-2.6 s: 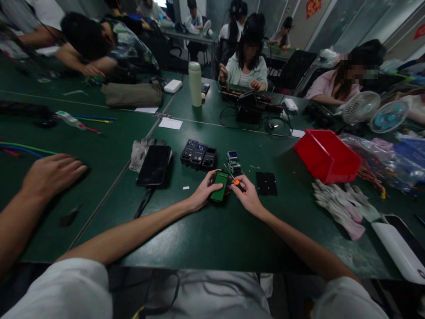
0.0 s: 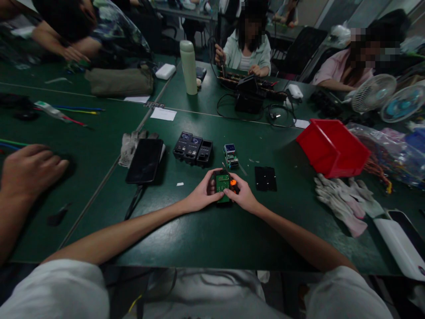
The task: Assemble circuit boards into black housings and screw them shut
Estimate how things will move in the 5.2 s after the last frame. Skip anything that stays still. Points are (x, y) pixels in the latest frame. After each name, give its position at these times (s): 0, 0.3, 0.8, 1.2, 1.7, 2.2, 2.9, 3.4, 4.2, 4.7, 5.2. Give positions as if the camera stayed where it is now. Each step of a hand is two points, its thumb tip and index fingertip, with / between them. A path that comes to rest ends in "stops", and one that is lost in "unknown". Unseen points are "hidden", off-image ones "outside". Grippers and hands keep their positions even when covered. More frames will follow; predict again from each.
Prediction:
black cover plate: (260, 178) (260, 178) (260, 178) (260, 178) (260, 178) (262, 182) (245, 194) (215, 204) (215, 199) (219, 196) (220, 194)
left hand: (225, 194)/(224, 171) (225, 195)/(223, 173) (225, 198)/(225, 176) (224, 196)/(224, 175) (224, 196)/(224, 175) (224, 196)/(224, 176) (224, 194)/(224, 174) (223, 194)/(223, 173) (223, 190)/(222, 173) (221, 186)/(223, 172) (217, 182)/(223, 172)
right hand: (224, 191)/(223, 174) (224, 190)/(224, 175) (232, 178)/(229, 175) (230, 182)/(224, 179) (244, 181)/(241, 173) (262, 196)/(258, 167) (247, 203)/(240, 173) (228, 198)/(225, 188) (219, 216)/(219, 189) (225, 208)/(219, 182) (225, 207)/(220, 182)

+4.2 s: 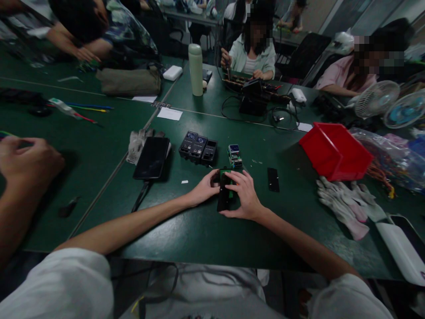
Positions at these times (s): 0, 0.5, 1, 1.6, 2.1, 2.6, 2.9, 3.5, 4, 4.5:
orange and black screwdriver: (240, 190) (240, 190) (240, 190) (240, 190) (240, 190) (240, 190) (240, 190) (241, 183) (248, 178) (238, 184)
black cover plate: (222, 194) (227, 191) (227, 190) (227, 190) (227, 190) (226, 190) (225, 190) (223, 185) (228, 193) (226, 180)
left hand: (227, 188)/(226, 172) (225, 185)/(227, 171) (222, 180)/(227, 171) (227, 188)/(228, 173) (227, 186)/(228, 173) (227, 186)/(227, 172) (227, 186)/(227, 172) (225, 183)/(223, 169) (228, 195)/(225, 173) (224, 186)/(217, 165)
right hand: (223, 213)/(224, 187) (229, 205)/(225, 180) (229, 205)/(225, 180) (230, 205)/(228, 184) (231, 205)/(227, 183) (229, 206)/(229, 186) (229, 206)/(229, 184) (237, 183)/(235, 173) (239, 182)/(241, 175) (229, 195)/(229, 181)

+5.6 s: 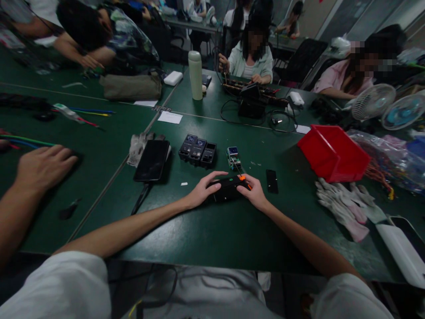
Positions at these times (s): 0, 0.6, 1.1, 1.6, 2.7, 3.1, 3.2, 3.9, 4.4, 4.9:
black housing: (228, 187) (218, 186) (212, 184) stops
black cover plate: (228, 191) (222, 188) (220, 186) (221, 187) hidden hidden hidden hidden hidden hidden
left hand: (222, 185)/(227, 175) (222, 182)/(223, 168) (219, 179)/(214, 166) (223, 184)/(217, 167) (221, 184)/(217, 169) stops

